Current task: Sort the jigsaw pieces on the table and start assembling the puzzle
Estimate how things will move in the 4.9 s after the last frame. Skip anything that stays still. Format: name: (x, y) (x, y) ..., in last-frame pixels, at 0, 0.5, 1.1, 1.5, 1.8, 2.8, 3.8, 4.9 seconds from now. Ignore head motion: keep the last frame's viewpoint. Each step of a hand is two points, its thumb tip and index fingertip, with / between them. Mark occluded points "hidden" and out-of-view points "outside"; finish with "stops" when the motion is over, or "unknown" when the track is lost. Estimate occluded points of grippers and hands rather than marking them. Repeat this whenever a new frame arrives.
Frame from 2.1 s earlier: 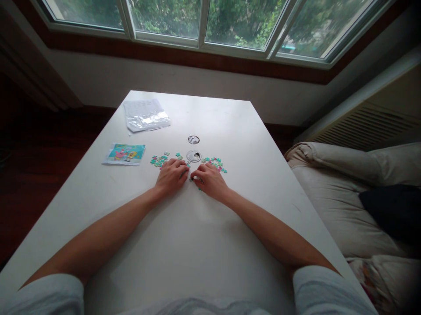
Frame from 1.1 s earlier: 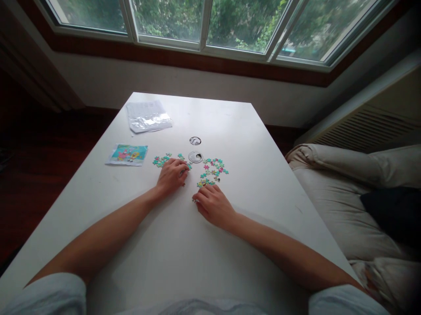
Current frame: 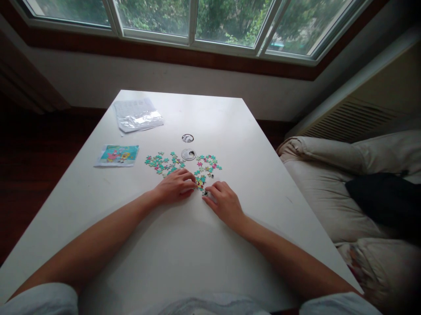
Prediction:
pale jigsaw piece with black marking: (205, 192) (203, 191) (203, 192) (203, 192) (203, 193) hidden (195, 191) hidden
jigsaw piece with black patch: (211, 176) (211, 176) (211, 176) (211, 176) (211, 176) (211, 176) hidden (204, 185)
left hand: (192, 190)/(199, 190) (192, 192)/(199, 192) (192, 192)/(199, 193) (192, 191)/(199, 192) (192, 191)/(198, 193) (190, 181)/(194, 182) (190, 183)/(195, 183) (191, 190)/(199, 190)
right hand: (206, 197)/(205, 192) (207, 196)/(205, 192) (206, 195)/(204, 192) (206, 196)/(205, 192) (206, 196)/(205, 194) (203, 200)/(196, 196) (214, 183)/(211, 181) (208, 187)/(207, 187)

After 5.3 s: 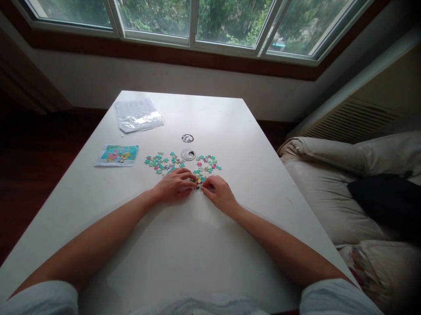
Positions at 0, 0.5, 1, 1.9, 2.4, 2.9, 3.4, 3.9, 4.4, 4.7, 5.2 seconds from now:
partly assembled cartoon puzzle section: (199, 179) (198, 180) (197, 178) (199, 181) (195, 187) (196, 192) (198, 197) (199, 200) stops
jigsaw piece with black patch: (201, 186) (199, 186) (195, 186) (197, 189) (193, 195) (193, 202) (196, 205) (197, 210) stops
left hand: (191, 190)/(198, 190) (190, 189)/(197, 189) (189, 186)/(195, 188) (191, 190)/(197, 190) (183, 205)/(194, 196) (184, 213)/(195, 203) (185, 217)/(197, 207) (185, 221)/(197, 211) (184, 217)/(197, 207) (183, 214)/(194, 204) (175, 200)/(185, 191)
right hand: (204, 188)/(204, 189) (204, 188)/(199, 188) (202, 194)/(195, 192) (208, 177)/(205, 178) (197, 171)/(195, 170) (196, 176)/(196, 175) (195, 175)/(194, 175) (198, 168)/(196, 171) (196, 169)/(198, 172) (201, 164)/(205, 170) (216, 153)/(215, 157)

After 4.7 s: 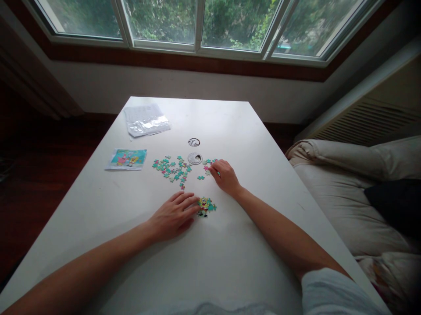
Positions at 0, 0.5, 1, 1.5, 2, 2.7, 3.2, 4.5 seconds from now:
left hand: (191, 219)/(202, 210) (184, 205)/(193, 196) (167, 179)/(169, 170) (170, 183)/(172, 172) (173, 187)/(176, 174) (174, 188)/(180, 184) (166, 178)/(170, 172) (167, 178)/(169, 173)
right hand: (209, 168)/(212, 174) (224, 157)/(223, 162) (222, 163)/(221, 165) (231, 158)/(227, 158) (230, 159)/(226, 159) (227, 160)/(224, 161) stops

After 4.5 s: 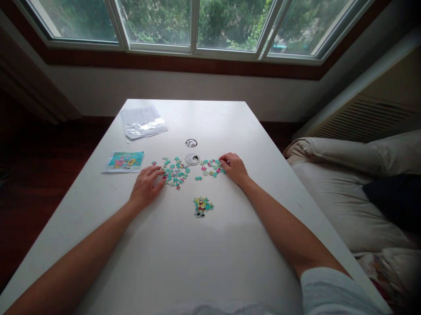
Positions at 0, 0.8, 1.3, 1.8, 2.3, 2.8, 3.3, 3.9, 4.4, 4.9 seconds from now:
left hand: (164, 180)/(166, 174) (168, 183)/(171, 176) (168, 184)/(171, 175) (169, 184)/(172, 175) (168, 184)/(171, 174) (160, 177)/(160, 166) (163, 178)/(161, 167) (166, 179)/(165, 168) (179, 172)/(176, 160) (182, 179)/(183, 165)
right hand: (222, 161)/(220, 162) (220, 163)/(218, 163) (220, 163)/(218, 164) (224, 161)/(218, 159) (224, 161)/(217, 160) (222, 162)/(215, 160) (209, 174)/(204, 161) (205, 178)/(200, 167) (207, 175)/(201, 167) (207, 176)/(201, 171)

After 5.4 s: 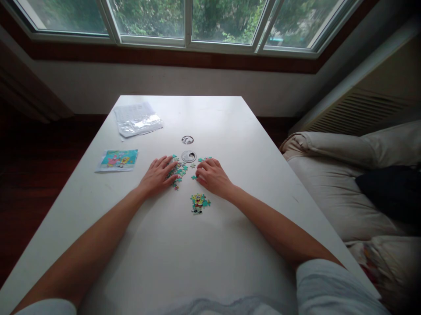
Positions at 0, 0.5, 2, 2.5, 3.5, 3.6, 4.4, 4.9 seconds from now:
partly assembled cartoon puzzle section: (200, 203) (200, 203) (200, 203) (200, 203) (201, 203) (201, 203) (198, 195) (198, 196)
pale jigsaw piece with black marking: (195, 211) (195, 211) (195, 211) (195, 211) (195, 212) (195, 212) (191, 202) (191, 203)
jigsaw piece with black patch: (200, 212) (200, 212) (200, 212) (200, 212) (200, 212) (200, 212) (196, 204) (196, 204)
teal jigsaw piece: (194, 177) (194, 175) (196, 192) (196, 192) (194, 193) (194, 193) (195, 183) (196, 182)
left hand: (177, 176)/(179, 163) (175, 174)/(177, 162) (171, 170)/(173, 162) (171, 170)/(173, 162) (171, 170)/(173, 162) (171, 170)/(173, 162) (166, 166)/(169, 161) (161, 165)/(167, 161)
right hand: (198, 178)/(197, 177) (198, 177)/(196, 178) (197, 188)/(196, 189) (197, 188)/(197, 189) (196, 191)/(194, 190) (196, 191)/(194, 190) (196, 183)/(195, 182) (200, 179)/(195, 180)

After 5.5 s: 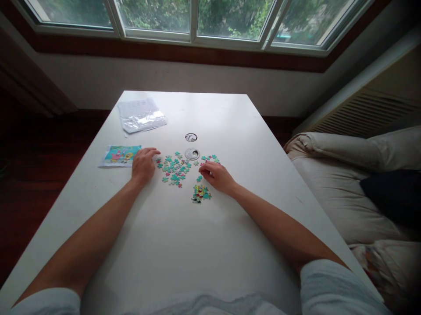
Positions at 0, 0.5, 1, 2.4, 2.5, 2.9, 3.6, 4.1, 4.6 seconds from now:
left hand: (151, 160)/(161, 154) (154, 158)/(160, 155) (156, 157)/(161, 155) (173, 167)/(176, 159) (174, 168)/(177, 159) (174, 169)/(177, 158) (170, 164)/(173, 154) (171, 165)/(175, 158) (169, 164)/(174, 155)
right hand: (204, 172)/(200, 175) (207, 168)/(204, 168) (218, 159)/(214, 158) (222, 157)/(219, 157) stops

